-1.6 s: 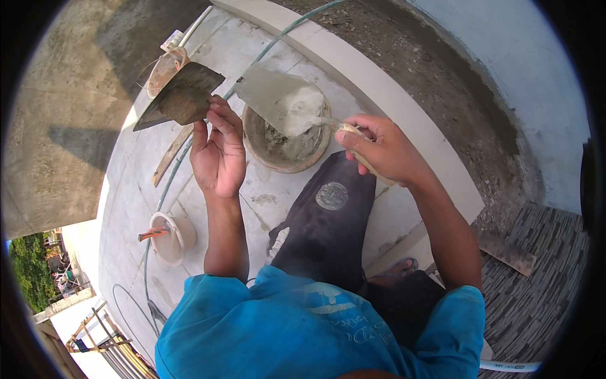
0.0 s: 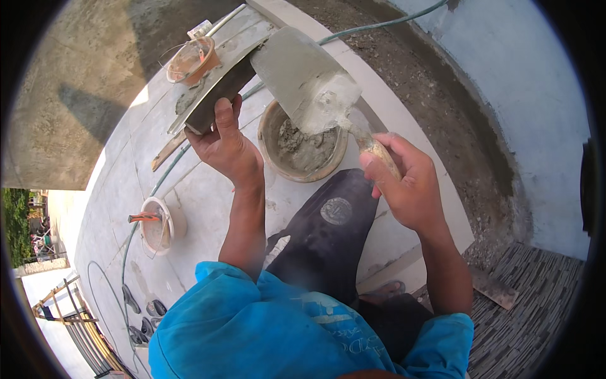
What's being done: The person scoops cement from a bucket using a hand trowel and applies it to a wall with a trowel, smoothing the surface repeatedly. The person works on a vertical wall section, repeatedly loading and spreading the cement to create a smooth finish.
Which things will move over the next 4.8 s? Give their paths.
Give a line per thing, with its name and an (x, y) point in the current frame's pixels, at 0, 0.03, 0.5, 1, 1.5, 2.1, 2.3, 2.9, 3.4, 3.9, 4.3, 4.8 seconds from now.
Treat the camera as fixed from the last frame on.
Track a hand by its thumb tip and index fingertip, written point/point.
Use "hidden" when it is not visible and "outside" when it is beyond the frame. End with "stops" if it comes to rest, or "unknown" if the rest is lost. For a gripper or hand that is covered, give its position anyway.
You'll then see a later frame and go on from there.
wooden-handled scooping trowel: (322, 98) (321, 97) (332, 142) (313, 157) (313, 157) hidden hidden hidden hidden hidden hidden hidden
rectangular plastering float: (218, 87) (217, 86) (207, 98) (403, 112) (519, 301) (375, 363) (354, 341) (322, 315) (318, 327) (300, 322) (313, 317) (339, 320)
left hand: (217, 104)/(198, 97) (220, 102)/(198, 96) (215, 114)/(197, 109) (388, 147)/(384, 119) (489, 256)/(506, 239) (444, 225)/(444, 219) (442, 217)/(442, 213) (460, 177)/(457, 169) (448, 182)/(445, 175) (444, 189)/(443, 177) stops
right hand: (364, 158)/(365, 147) (364, 160)/(365, 148) (355, 174)/(359, 163) (446, 159)/(433, 107) (511, 328)/(527, 288) (371, 372)/(380, 359) (360, 346)/(361, 336) (329, 314)/(327, 309) (329, 326)/(326, 325) (315, 319)/(307, 319) (323, 317)/(319, 314) (348, 322)/(343, 317)

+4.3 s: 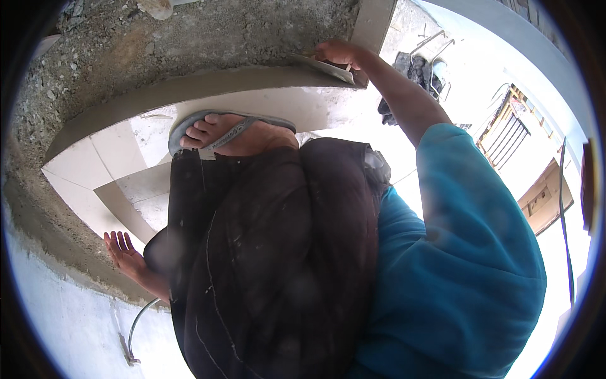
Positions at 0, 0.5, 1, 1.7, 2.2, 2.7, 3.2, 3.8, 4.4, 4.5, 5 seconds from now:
rectangular plastering float: (324, 66) (301, 64) (339, 76) (352, 72) (360, 74) (349, 76) (321, 72) (249, 80) (353, 78) (353, 78) (286, 72)
right hand: (314, 58)/(313, 55) (292, 55)/(291, 52) (323, 67)/(335, 64) (335, 59)/(349, 58) (349, 65)/(354, 62) (328, 64)/(343, 64) (298, 60)/(314, 61) (235, 76)/(254, 69) (334, 63)/(348, 62) (332, 65)/(346, 64) (263, 62)/(284, 63)

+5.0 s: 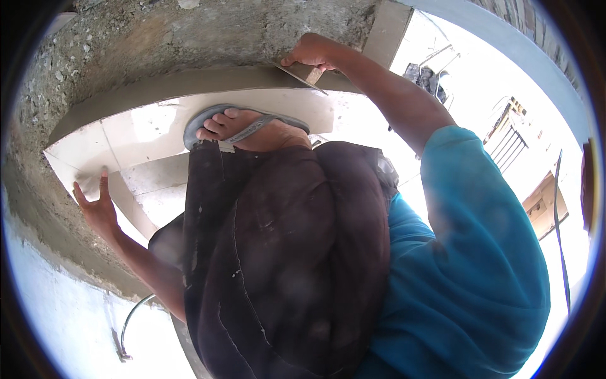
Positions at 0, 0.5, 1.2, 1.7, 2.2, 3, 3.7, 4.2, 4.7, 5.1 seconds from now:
rectangular plastering float: (302, 74) (237, 77) (274, 60) (282, 63) (303, 74) (173, 88) (234, 73) (128, 97) (192, 90) (274, 65)
right hand: (280, 63)/(300, 65) (219, 70)/(238, 68) (263, 60)/(260, 48) (270, 59)/(270, 52) (285, 62)/(294, 62) (153, 86)/(168, 66) (216, 67)/(230, 64) (109, 93)/(125, 84) (185, 91)/(185, 73) (252, 57)/(264, 54)

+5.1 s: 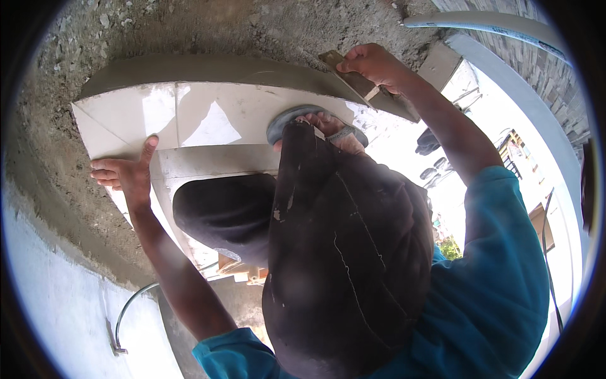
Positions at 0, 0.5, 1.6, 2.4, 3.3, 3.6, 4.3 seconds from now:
rectangular plastering float: (352, 81) (245, 73) (261, 65) (259, 64) (127, 52) (283, 61) (138, 63)
right hand: (336, 68)/(343, 67) (228, 64)/(242, 58) (255, 63)/(250, 50) (238, 54)/(250, 50) (112, 38)/(118, 44) (262, 51)/(274, 46) (116, 65)/(135, 53)

